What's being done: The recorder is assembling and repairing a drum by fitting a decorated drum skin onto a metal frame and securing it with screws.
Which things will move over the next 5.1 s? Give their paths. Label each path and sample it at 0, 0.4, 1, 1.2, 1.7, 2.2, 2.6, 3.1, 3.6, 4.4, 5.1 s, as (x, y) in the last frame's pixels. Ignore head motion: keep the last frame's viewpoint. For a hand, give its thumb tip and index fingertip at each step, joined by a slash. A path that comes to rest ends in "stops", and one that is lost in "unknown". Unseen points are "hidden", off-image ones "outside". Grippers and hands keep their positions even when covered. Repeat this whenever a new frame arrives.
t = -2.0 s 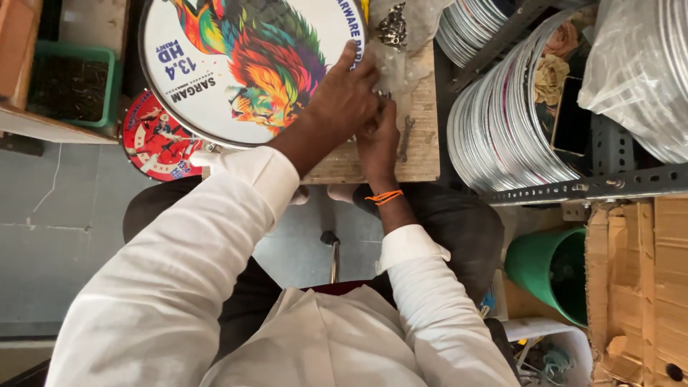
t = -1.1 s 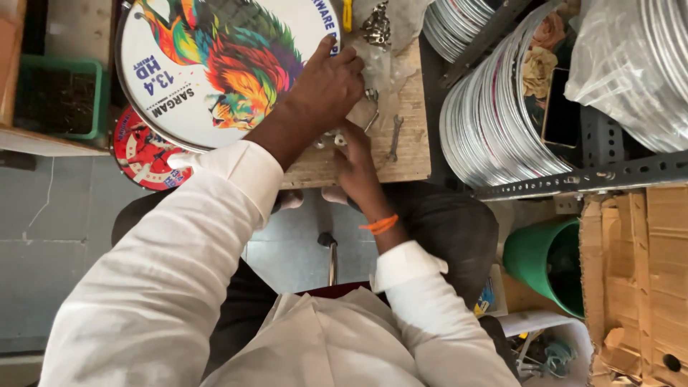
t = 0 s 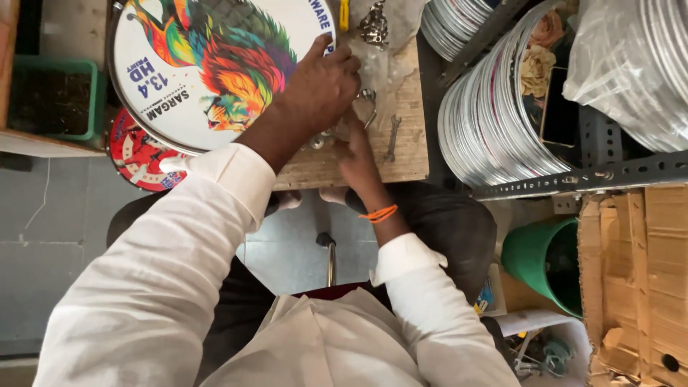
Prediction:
left hand: (340, 95)/(343, 85) (340, 100)/(344, 84) (338, 97)/(343, 89) (337, 103)/(347, 89) (326, 110)/(324, 84) (330, 111)/(330, 98) (328, 112)/(331, 99) (326, 111)/(327, 104) stops
right hand: (335, 142)/(336, 108) (346, 137)/(343, 103) (336, 153)/(325, 123) (341, 135)/(339, 112) (337, 110)/(338, 108) (335, 113)/(335, 106) (336, 123)/(335, 109) (330, 124)/(337, 123) (331, 123)/(335, 121) (330, 123)/(334, 119) (329, 123)/(338, 125)

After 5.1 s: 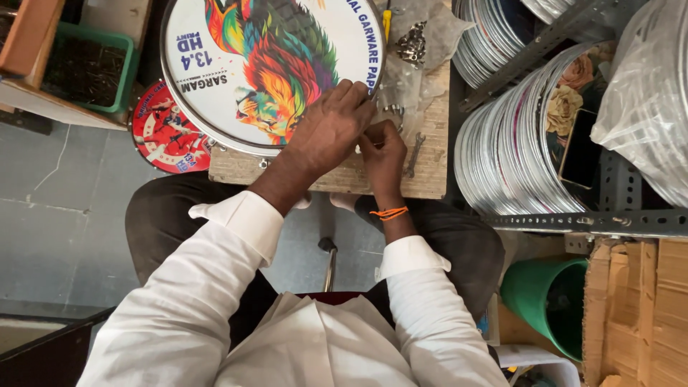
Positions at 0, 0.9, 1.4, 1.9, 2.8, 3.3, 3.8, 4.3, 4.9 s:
left hand: (358, 124)/(364, 113) (347, 121)/(349, 111) (364, 124)/(346, 122) (189, 84)/(167, 70) (182, 69)/(174, 76) (176, 72)/(167, 78) (349, 140)/(360, 114) (351, 133)/(362, 108) (350, 129)/(352, 114)
right hand: (357, 133)/(366, 136) (358, 131)/(362, 129) (359, 136)/(361, 134) (394, 62)/(391, 55) (373, 33)/(382, 27) (416, 58)/(419, 52) (360, 138)/(370, 132) (359, 133)/(367, 129) (355, 132)/(361, 129)

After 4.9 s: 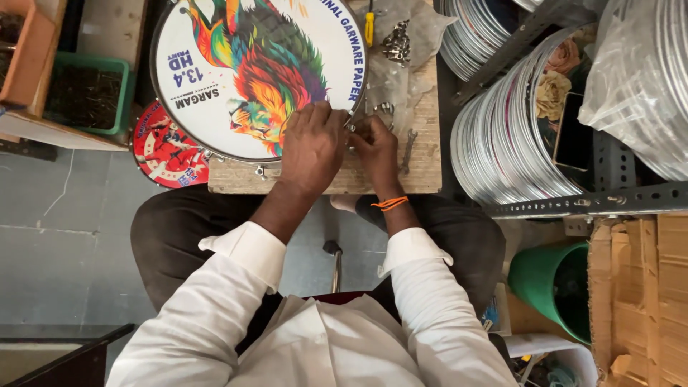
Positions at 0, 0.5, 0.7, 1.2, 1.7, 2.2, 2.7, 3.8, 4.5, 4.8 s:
metal drum with colourful lion skin and black hoop: (259, 69) (262, 68) (260, 68) (260, 71) (259, 72) (261, 74) (260, 73) (260, 75) (261, 78) (272, 75)
left hand: (341, 131)/(343, 116) (340, 134)/(348, 109) (339, 135)/(347, 109) (341, 138)/(348, 113) (340, 135)/(345, 113) (341, 135)/(345, 115) (339, 131)/(344, 112) (339, 137)/(346, 116) (341, 135)/(345, 113) (280, 136)/(289, 108)
right hand: (348, 134)/(354, 131) (349, 139)/(355, 134) (347, 142)/(353, 126) (346, 141)/(355, 130) (346, 139)/(355, 133) (346, 141)/(355, 134) (345, 139)/(354, 132) (345, 141)/(355, 136) (349, 141)/(352, 130) (360, 124)/(364, 120)

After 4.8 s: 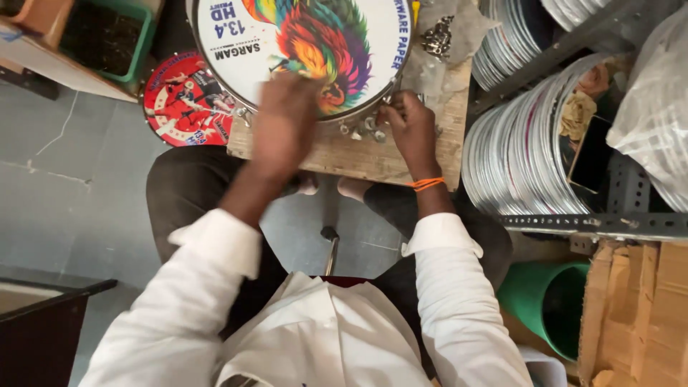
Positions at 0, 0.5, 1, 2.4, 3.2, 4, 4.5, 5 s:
metal drum with colourful lion skin and black hoop: (303, 45) (281, 59) (282, 61) (274, 44) (274, 44) (284, 47) stops
chrome hook tension bolt: hidden (426, 132) (424, 134) (353, 175) (323, 185) (363, 146) (369, 136) (369, 134)
left hand: (309, 108)/(322, 79) (271, 130)/(271, 117) (267, 133)/(265, 111) (262, 131)/(260, 123) (319, 180)/(318, 178) (340, 128)/(343, 116) stops
right hand: (382, 107)/(387, 104) (373, 135)/(376, 125) (407, 146)/(408, 139) (357, 169)/(354, 162) (336, 184)/(324, 187) (358, 145)/(358, 141) (372, 139)/(372, 138) (378, 137)/(377, 133)

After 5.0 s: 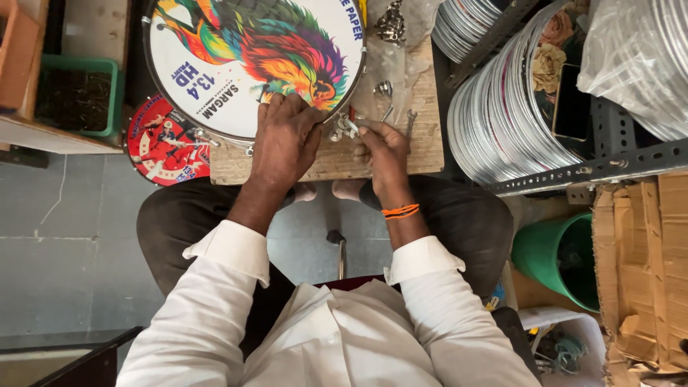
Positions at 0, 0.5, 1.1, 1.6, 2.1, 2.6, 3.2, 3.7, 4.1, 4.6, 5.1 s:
chrome hook tension bolt: (354, 128) (348, 119) (345, 122) (343, 124) (343, 122) (343, 120) (326, 127) (326, 133) (325, 135) (323, 133) (321, 128)
left hand: (318, 129)/(323, 114) (319, 126)/(325, 112) (342, 104)/(348, 100) (347, 110)/(349, 105) (343, 107)/(345, 102) (340, 105)/(341, 100) (319, 129)/(312, 114) (325, 129)/(310, 122) (319, 135)/(315, 115) (308, 133)/(315, 114) (305, 126)/(310, 107)
right hand: (363, 130)/(362, 126) (347, 133)/(347, 123) (343, 116)/(346, 104) (343, 134)/(342, 119) (342, 157)/(334, 139) (343, 138)/(344, 117) (330, 135)/(331, 127) (326, 138)/(331, 137) (323, 142)/(329, 137) (321, 144)/(331, 139) (325, 141)/(330, 128)

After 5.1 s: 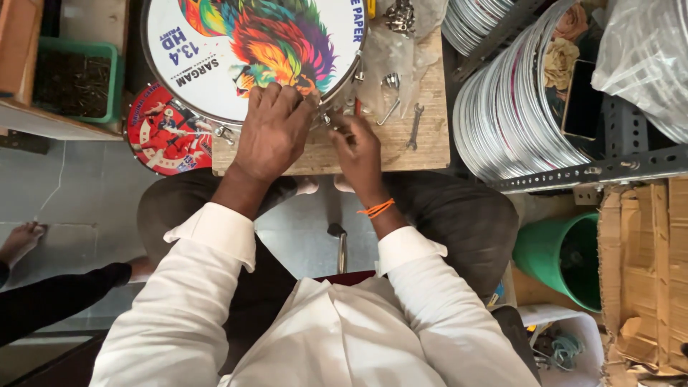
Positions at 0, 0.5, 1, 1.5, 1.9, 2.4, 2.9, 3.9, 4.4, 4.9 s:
metal drum with colourful lion skin and black hoop: (253, 52) (251, 49) (248, 43) (242, 12) (286, 1) (261, 15) (253, 11) outside (247, 0) (256, 7)
chrome hook tension bolt: (326, 117) (322, 111) (318, 99) (314, 38) outside outside outside outside outside outside
left hand: (309, 115)/(315, 95) (306, 106)/(310, 85) (305, 97)/(303, 73) (292, 36)/(288, 10) outside outside outside outside outside outside
right hand: (329, 131)/(334, 118) (320, 129)/(336, 112) (324, 116)/(330, 109) (323, 64)/(330, 56) outside (320, 12)/outside (305, 2)/outside outside outside outside

